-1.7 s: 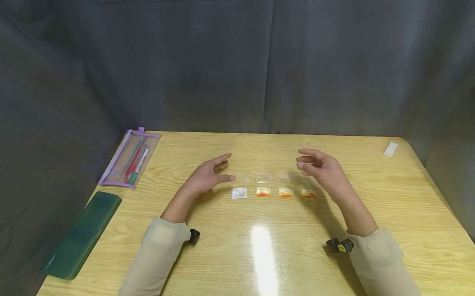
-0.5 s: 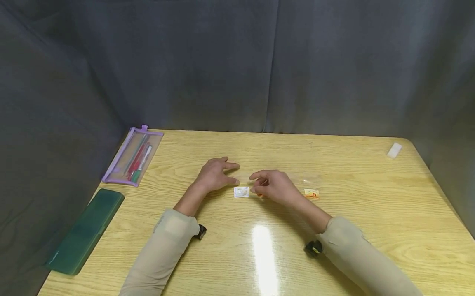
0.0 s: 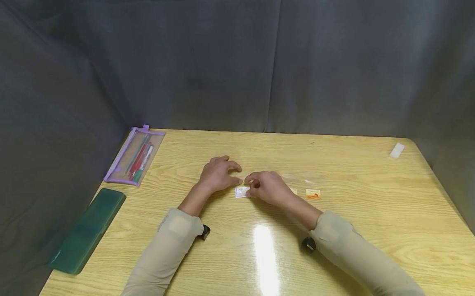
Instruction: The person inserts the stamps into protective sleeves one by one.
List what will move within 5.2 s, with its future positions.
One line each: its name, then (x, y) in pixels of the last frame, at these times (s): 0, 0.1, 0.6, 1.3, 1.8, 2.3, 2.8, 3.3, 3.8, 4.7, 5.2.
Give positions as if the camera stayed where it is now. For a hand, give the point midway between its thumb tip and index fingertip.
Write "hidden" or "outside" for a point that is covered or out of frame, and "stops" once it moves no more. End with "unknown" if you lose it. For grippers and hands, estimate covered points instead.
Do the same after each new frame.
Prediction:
white stamp: (242, 192) (242, 192) (241, 192) (245, 193) (263, 177) (279, 173) (286, 173) (290, 169) (291, 168) (288, 168) (286, 167)
clear plastic sleeve: (243, 178) (243, 178) (242, 178) (243, 174) (243, 166) (256, 171) (262, 177) (266, 175) stops
left hand: (242, 174) (241, 174) (240, 175) (239, 174) (246, 170) (254, 171) (259, 178) (262, 174) (262, 172) stops
right hand: (246, 186) (246, 186) (245, 188) (250, 188) (267, 174) (279, 168) (286, 167) (290, 164) (292, 163) (290, 164) (288, 164)

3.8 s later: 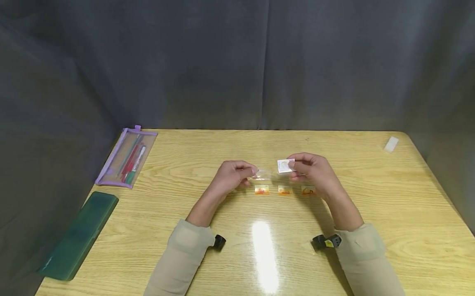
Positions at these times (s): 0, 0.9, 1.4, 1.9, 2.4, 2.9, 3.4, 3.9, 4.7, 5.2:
right hand: (287, 160) (285, 162) (283, 162) (280, 164) stops

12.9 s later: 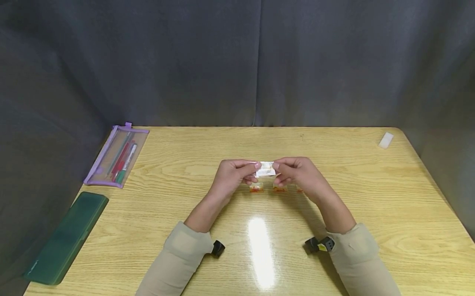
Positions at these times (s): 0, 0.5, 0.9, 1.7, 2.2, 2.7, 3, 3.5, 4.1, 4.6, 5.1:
white stamp: (266, 169) (269, 166) (266, 167) (264, 168) (266, 166) (265, 165) (266, 170) (265, 168) (264, 168) (263, 169) (252, 168)
clear plastic sleeve: (263, 169) (262, 166) (262, 167) (263, 168) (264, 166) (264, 165) (265, 170) (264, 168) (264, 168) (263, 169) (252, 168)
left hand: (260, 164) (258, 163) (258, 163) (260, 164) (258, 164) (258, 164) (259, 167) (257, 165) (256, 164) (253, 167) (243, 166)
right hand: (271, 166) (272, 163) (270, 165) (269, 168) (270, 166) (271, 161) (269, 166) (271, 165) (271, 165) (269, 167) (259, 163)

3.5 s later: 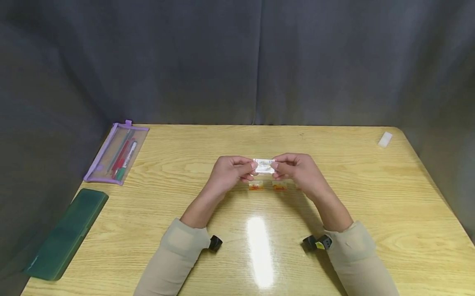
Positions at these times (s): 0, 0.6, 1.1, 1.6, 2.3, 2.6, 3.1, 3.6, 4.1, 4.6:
white stamp: (265, 166) (264, 165) (263, 167) (252, 165) (234, 165) (230, 167) (230, 170) (230, 170) hidden hidden
clear plastic sleeve: (264, 166) (264, 165) (263, 167) (252, 165) (234, 165) (230, 167) (230, 170) (230, 170) hidden hidden
left hand: (257, 164) (256, 162) (253, 165) (243, 164) (227, 162) (225, 163) (221, 164) (235, 155) (252, 161) (254, 166)
right hand: (270, 163) (270, 163) (269, 165) (259, 161) (243, 161) (240, 163) (243, 161) (260, 162) (266, 173) (259, 180)

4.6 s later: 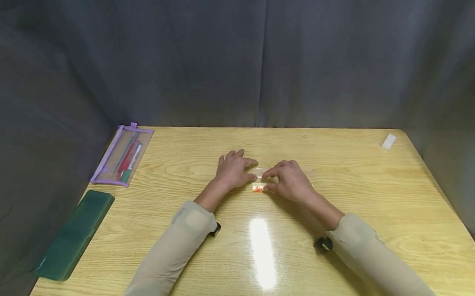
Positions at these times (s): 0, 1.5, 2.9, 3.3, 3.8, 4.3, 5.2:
orange and yellow stamp: (260, 187) (279, 165) (283, 161) (282, 163) (279, 163) stops
clear plastic sleeve: (261, 173) (256, 164) (256, 167) (258, 167) stops
right hand: (262, 182) (281, 164) (285, 163) (285, 162) stops

